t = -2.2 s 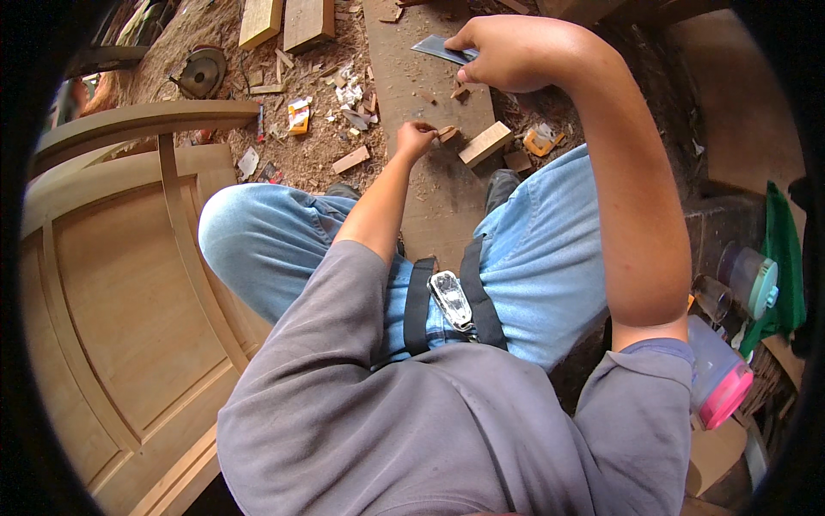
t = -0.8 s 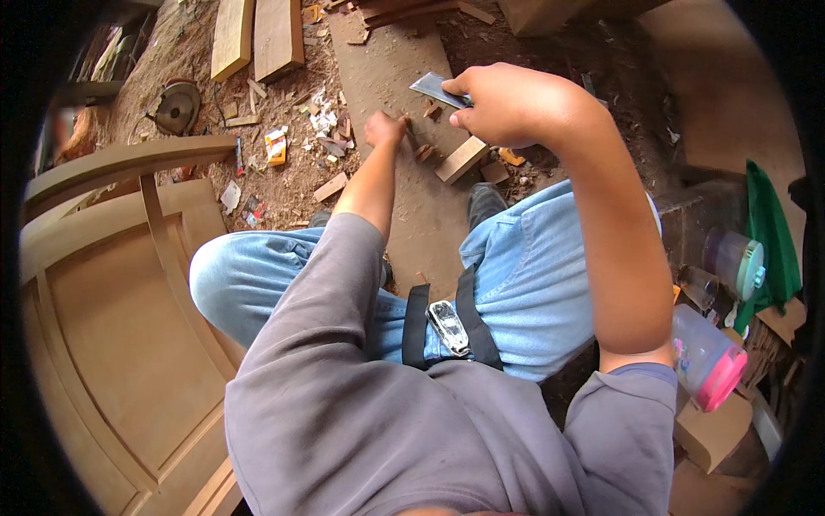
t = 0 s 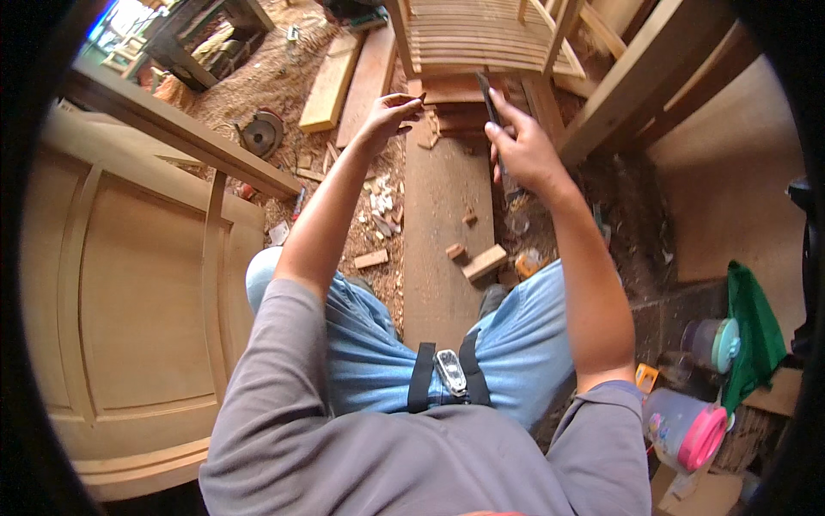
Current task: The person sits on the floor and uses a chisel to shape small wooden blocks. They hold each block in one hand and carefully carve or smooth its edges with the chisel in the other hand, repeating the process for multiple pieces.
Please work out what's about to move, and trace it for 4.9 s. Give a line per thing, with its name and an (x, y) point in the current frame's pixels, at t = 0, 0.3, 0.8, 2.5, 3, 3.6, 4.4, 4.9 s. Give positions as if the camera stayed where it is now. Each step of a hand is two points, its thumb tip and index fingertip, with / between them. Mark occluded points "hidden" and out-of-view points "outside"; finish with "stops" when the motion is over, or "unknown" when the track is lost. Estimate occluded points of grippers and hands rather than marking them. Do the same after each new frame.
chisel with dark handle: (496, 123) (451, 147) (440, 155) (585, 129) (444, 154) (440, 155) stops
small brown wood piece: (420, 98) (393, 89) (405, 99) (405, 116) (395, 103) (409, 108) stops
left hand: (420, 100)/(421, 103) (388, 95)/(394, 95) (400, 112)/(405, 110) (410, 126)/(410, 123) (398, 114)/(400, 105) (406, 121)/(416, 117) (404, 117)/(408, 110) (404, 121)/(408, 113)
right hand: (484, 127)/(489, 94) (441, 157)/(439, 112) (441, 181)/(430, 128) (597, 81)/(586, 91) (443, 174)/(436, 124) (440, 180)/(432, 131) stops

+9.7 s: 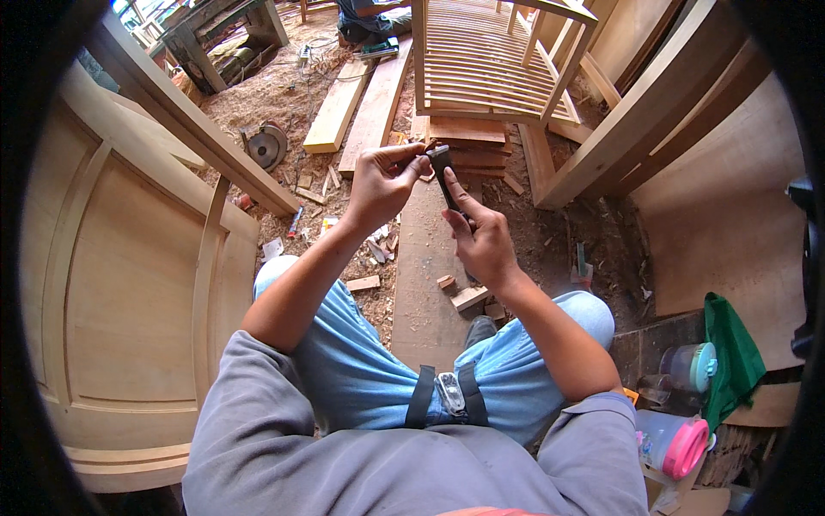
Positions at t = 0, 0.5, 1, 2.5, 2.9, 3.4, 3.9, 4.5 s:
chisel with dark handle: (450, 193) (450, 195) (454, 193) (458, 192) (452, 197) (554, 182) (552, 177) (541, 152)
small brown wood piece: hidden (430, 148) (429, 146) (435, 138) (434, 143) (441, 156) (436, 191) (424, 234)
right hand: (445, 212)/(447, 168) (446, 215)/(445, 169) (448, 212)/(450, 166) (452, 207)/(453, 163) (445, 216)/(448, 174) (562, 149)/(563, 129) (555, 146)/(560, 121) (534, 156)/(544, 125)

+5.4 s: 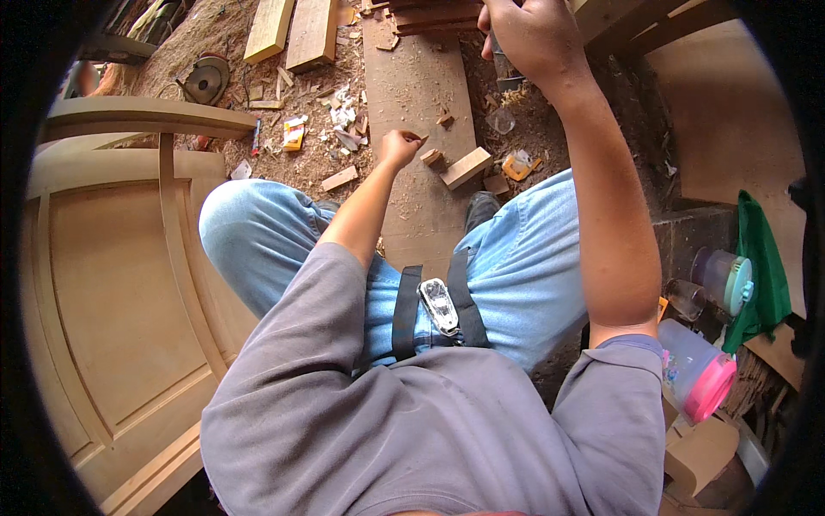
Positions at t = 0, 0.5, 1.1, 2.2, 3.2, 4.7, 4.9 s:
chisel with dark handle: (504, 64) (499, 75) outside outside outside outside outside
small brown wood piece: (423, 138) (421, 153) (427, 153) (432, 153) (434, 153) (433, 153) hidden
left hand: (420, 142)/(417, 140) (419, 155)/(421, 153) (426, 156)/(426, 155) (441, 155)/(427, 148) (441, 156)/(430, 148) (442, 158)/(433, 152) (434, 152)/(424, 143)
right hand: outside outside (461, 4)/outside (449, 13)/outside (445, 14)/outside (447, 12)/outside outside

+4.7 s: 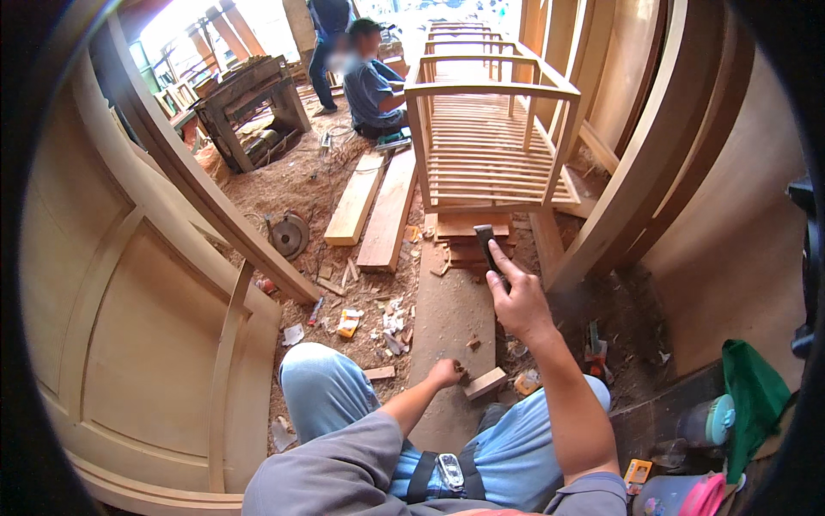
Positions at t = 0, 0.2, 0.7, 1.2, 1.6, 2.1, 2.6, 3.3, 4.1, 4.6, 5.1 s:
chisel with dark handle: (491, 255) (495, 248) (526, 262) (520, 260) (503, 264) (453, 294) stops
small brown wood piece: (473, 343) (473, 343) (473, 338) (469, 323) (454, 253) (424, 259) stops
left hand: (465, 373)/(459, 367) (460, 367)/(453, 359) (473, 343)/(469, 334) (470, 328)/(469, 318) (460, 264)/(454, 252) (425, 267)/(427, 261) (416, 254)/(418, 251) (424, 263)/(426, 264) (428, 265)/(426, 257) (426, 261)/(430, 258) (430, 266)/(434, 268)
right hand: (490, 273)/(493, 240) (495, 265)/(500, 231) (517, 265)/(527, 237) (513, 276)/(520, 248) (498, 285)/(503, 250) (453, 313)/(451, 272) (453, 316)/(445, 275) (457, 312)/(449, 273) (453, 315)/(448, 275) stops

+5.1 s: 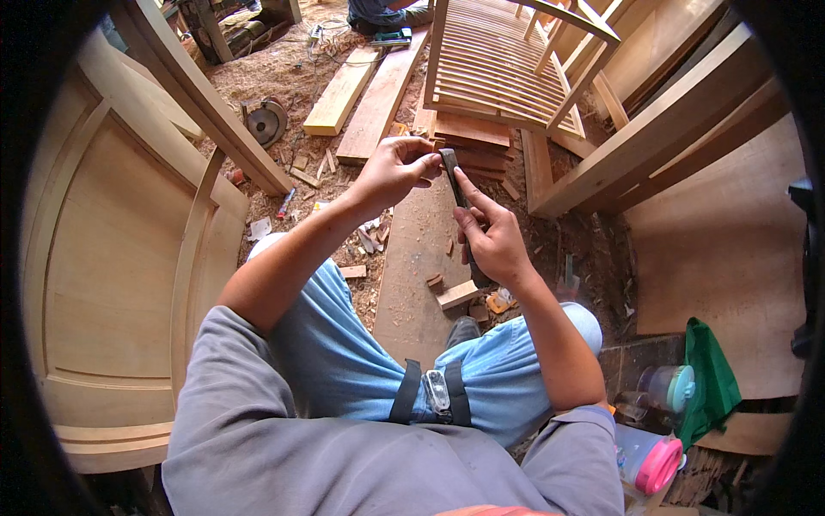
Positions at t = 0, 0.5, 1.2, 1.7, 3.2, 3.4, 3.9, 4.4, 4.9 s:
chisel with dark handle: (459, 193) (522, 203) (453, 190) (459, 189) (456, 211) stops
left hand: (441, 156)/(443, 160) (449, 162)/(450, 164) (445, 140)/(444, 142) (445, 145)/(448, 145) (438, 148)/(442, 139) stops
right hand: (456, 217)/(456, 175) (519, 174)/(520, 144) (447, 199)/(451, 161) (452, 200)/(457, 162) (453, 236)/(456, 186) (454, 234)/(456, 184) (445, 234)/(452, 184) stops

